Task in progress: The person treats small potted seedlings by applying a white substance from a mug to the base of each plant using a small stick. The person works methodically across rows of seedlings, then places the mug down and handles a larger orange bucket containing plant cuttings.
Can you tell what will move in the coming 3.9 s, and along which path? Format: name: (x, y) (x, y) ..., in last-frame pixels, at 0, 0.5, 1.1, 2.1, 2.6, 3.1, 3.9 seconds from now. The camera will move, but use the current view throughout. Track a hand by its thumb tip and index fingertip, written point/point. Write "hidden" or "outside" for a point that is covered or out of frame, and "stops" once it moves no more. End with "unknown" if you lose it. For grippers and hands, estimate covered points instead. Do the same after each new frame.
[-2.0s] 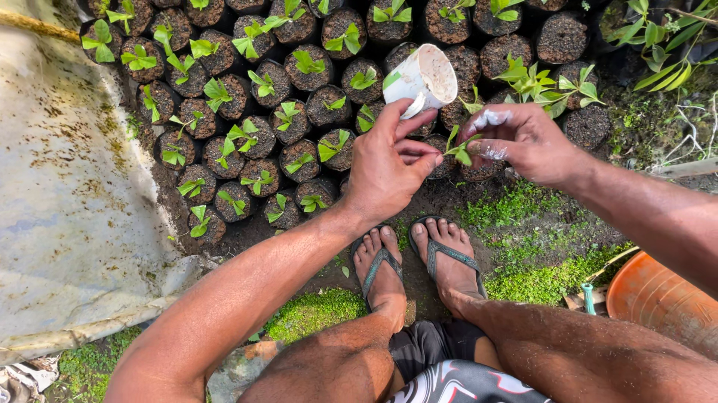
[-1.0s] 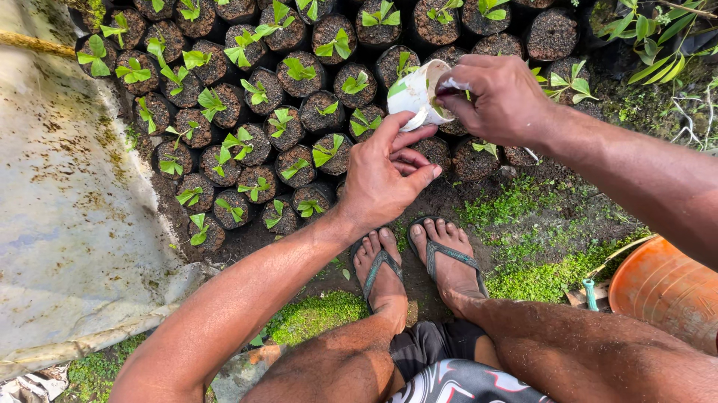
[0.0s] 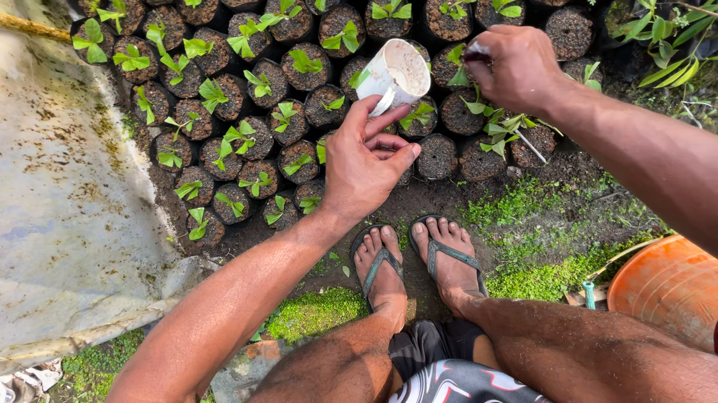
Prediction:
white mug: (394, 74) (415, 77) (439, 81) (450, 75) (463, 88) (458, 88) (455, 69)
small leafy cutting: (458, 65) (480, 68) stops
small leafy cutting: hidden hidden (540, 79) (515, 149) (504, 73) (480, 92) (578, 15)
small leafy cutting: hidden hidden hidden (484, 149) (482, 171) (480, 173) (488, 154)
left hand: (411, 148)/(383, 97) (427, 152)/(402, 100) (446, 153)/(424, 100) (459, 153)/(439, 96) (457, 170)/(446, 109) (456, 171)/(445, 109) (457, 156)/(440, 92)
right hand: (471, 63)/(476, 59) (527, 98)/(518, 81) (562, 100)/(553, 99) (527, 158)/(522, 157) (502, 86)/(502, 79) (482, 100)/(474, 86) (589, 27)/(598, 30)

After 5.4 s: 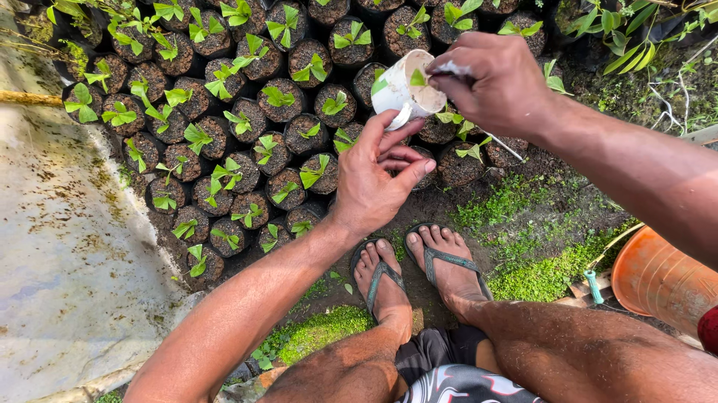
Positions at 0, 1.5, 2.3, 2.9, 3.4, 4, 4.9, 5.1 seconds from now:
small leafy cutting: (418, 78) (466, 62) (461, 68) (470, 66) stops
leafy sprig: hidden hidden hidden (506, 84) (551, 95) (553, 184) stops
left hand: (427, 164)/(400, 113) (417, 153)/(386, 106) (418, 153)/(388, 105) (420, 155)/(391, 106) (423, 156)/(396, 110) (433, 159)/(409, 113) (417, 156)/(391, 110) (419, 157)/(391, 112)
right hand: (436, 78)/(432, 72) (484, 61)/(483, 57) (466, 73)/(469, 61) (522, 103)/(519, 92) (587, 108)/(575, 91) (562, 119)/(595, 78) (537, 116)/(544, 89) (509, 105)/(513, 84)

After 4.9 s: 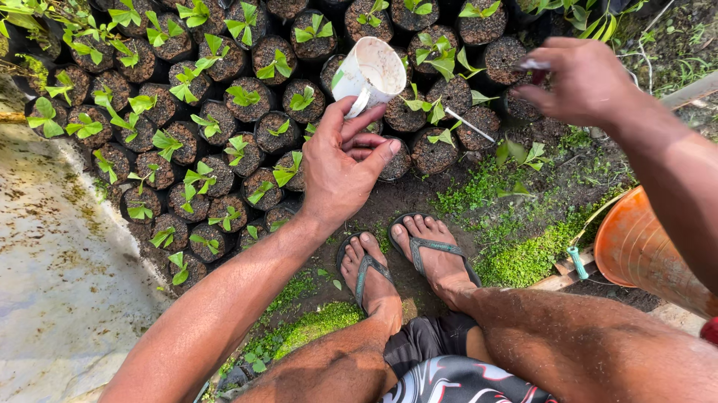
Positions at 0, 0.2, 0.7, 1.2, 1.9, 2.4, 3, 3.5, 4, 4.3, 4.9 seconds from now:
white mug: (369, 74) (372, 73) (367, 73) (368, 74) (371, 69) (386, 66) (459, 55) (471, 72) (470, 82) (444, 64) (414, 53)
small leafy cutting: hidden hidden (487, 94) (487, 94) (512, 78) (534, 64) (500, 115) (526, 85) (530, 59) (532, 46) (509, 53)
left hand: (392, 144)/(361, 98) (394, 145)/(362, 101) (392, 145)/(361, 99) (392, 145)/(359, 98) (395, 142)/(361, 94) (408, 137)/(376, 89) (473, 136)/(447, 76) (473, 152)/(454, 89) (473, 159)/(462, 101) (453, 137)/(429, 83) (428, 127)/(399, 77)
right hand: (514, 93)/(519, 64) (486, 84)/(488, 61) (550, 122)/(556, 115) (519, 85)/(525, 95) (489, 82)/(504, 96) (538, 72)/(543, 74) (504, 126)/(507, 111) (533, 89)/(533, 84) (483, 92)/(482, 86) (538, 47)/(541, 44) (524, 57)/(522, 55)

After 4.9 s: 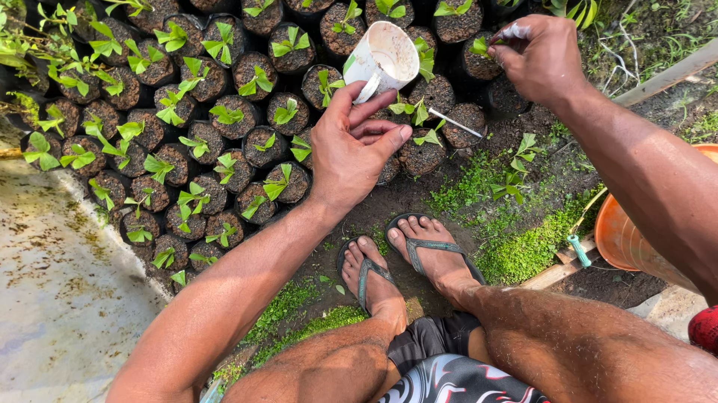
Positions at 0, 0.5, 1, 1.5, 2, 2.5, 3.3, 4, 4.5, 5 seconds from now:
white mug: (381, 59) (345, 55) (345, 62) (394, 86) (372, 83) (353, 69) (344, 69) (371, 96) (359, 100) (270, 100)
small leafy cutting: (411, 110) (411, 110) (428, 78) (410, 67) (419, 65) (432, 88) (430, 102) (410, 105) stops
small leafy cutting: hidden hidden hidden hidden hidden hidden hidden (397, 84) (372, 100) (382, 148)
left hand: (404, 130)/(371, 84) (375, 123)/(341, 81) (374, 129)/(338, 87) (408, 152)/(387, 106) (393, 146)/(361, 99) (377, 134)/(343, 90) (370, 135)/(338, 93) (363, 131)/(360, 114) (354, 132)/(354, 117) (273, 135)/(268, 120)
right hand: (499, 48)/(497, 47) (436, 111)/(426, 100) (451, 84)/(448, 78) (432, 73)/(436, 69) (437, 72)/(438, 60) (452, 90)/(456, 84) (438, 73)/(452, 64) (414, 86)/(420, 78) (386, 103)/(384, 97) (403, 135)/(400, 136)

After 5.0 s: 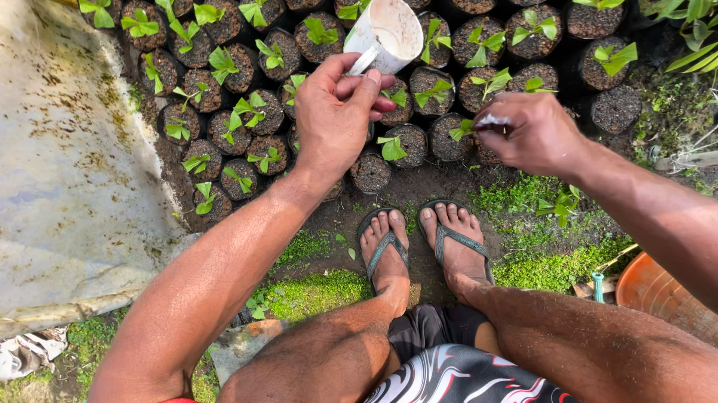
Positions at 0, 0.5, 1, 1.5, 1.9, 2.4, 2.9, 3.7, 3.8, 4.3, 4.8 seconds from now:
white mug: (384, 36) (382, 37) (391, 39) (426, 28) (460, 22) (469, 27) (468, 26) (474, 36) (484, 53) (481, 68) (438, 21)
small leafy cutting: (461, 131) (445, 145) stops
small leafy cutting: (491, 83) (491, 83) (491, 83) (499, 82) (495, 96) (508, 98) (511, 98) (518, 102) (538, 71) (525, 84) (515, 93)
left hand: (373, 74)/(369, 57) (372, 79)/(368, 60) (382, 81)/(379, 62) (445, 105)/(413, 51) (470, 103)/(439, 46) (480, 108)/(450, 48) (480, 109)/(450, 46) (478, 120)/(456, 58) (479, 123)/(462, 70) (474, 132)/(465, 82) (440, 91)/(416, 47)
right hand: (486, 125)/(481, 126) (469, 144)/(465, 142) (510, 93)/(517, 65) (521, 74)/(527, 70) (510, 87)/(523, 82) (523, 93)/(536, 89) (502, 126)/(534, 83) (526, 107)/(527, 97) (540, 80)/(542, 70) (502, 81)/(497, 72) (511, 89)/(512, 83)

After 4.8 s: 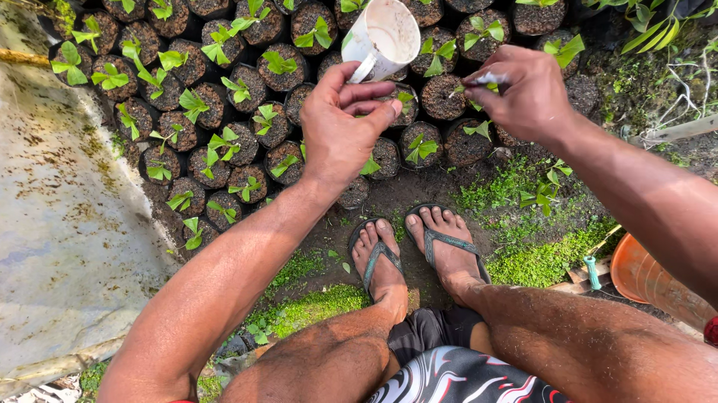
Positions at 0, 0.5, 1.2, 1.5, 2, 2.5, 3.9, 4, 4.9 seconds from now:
white mug: (381, 38) (372, 42) (344, 53) (328, 51) (360, 46) (351, 42) (380, 68) (381, 72) (303, 72)
small leafy cutting: (471, 94) (460, 97) (443, 101) stops
small leafy cutting: (369, 166) (369, 166) (360, 166) (362, 128) (398, 95) (393, 105) (405, 48) (393, 57) (372, 142)
left hand: (396, 103)/(367, 65) (387, 105)/(356, 63) (363, 111)/(330, 75) (354, 109)/(317, 73) (398, 120)/(353, 67) (389, 111)/(344, 55) (371, 110)/(370, 90) (368, 113)/(372, 95) (307, 102)/(306, 88)
right hand: (469, 89)/(469, 83) (465, 108)/(455, 96) (388, 175)/(371, 169) (376, 136)/(373, 129) (419, 93)/(421, 86) (405, 131)/(384, 98) (414, 53)/(420, 49) (408, 60)/(408, 53) (386, 145)/(385, 136)

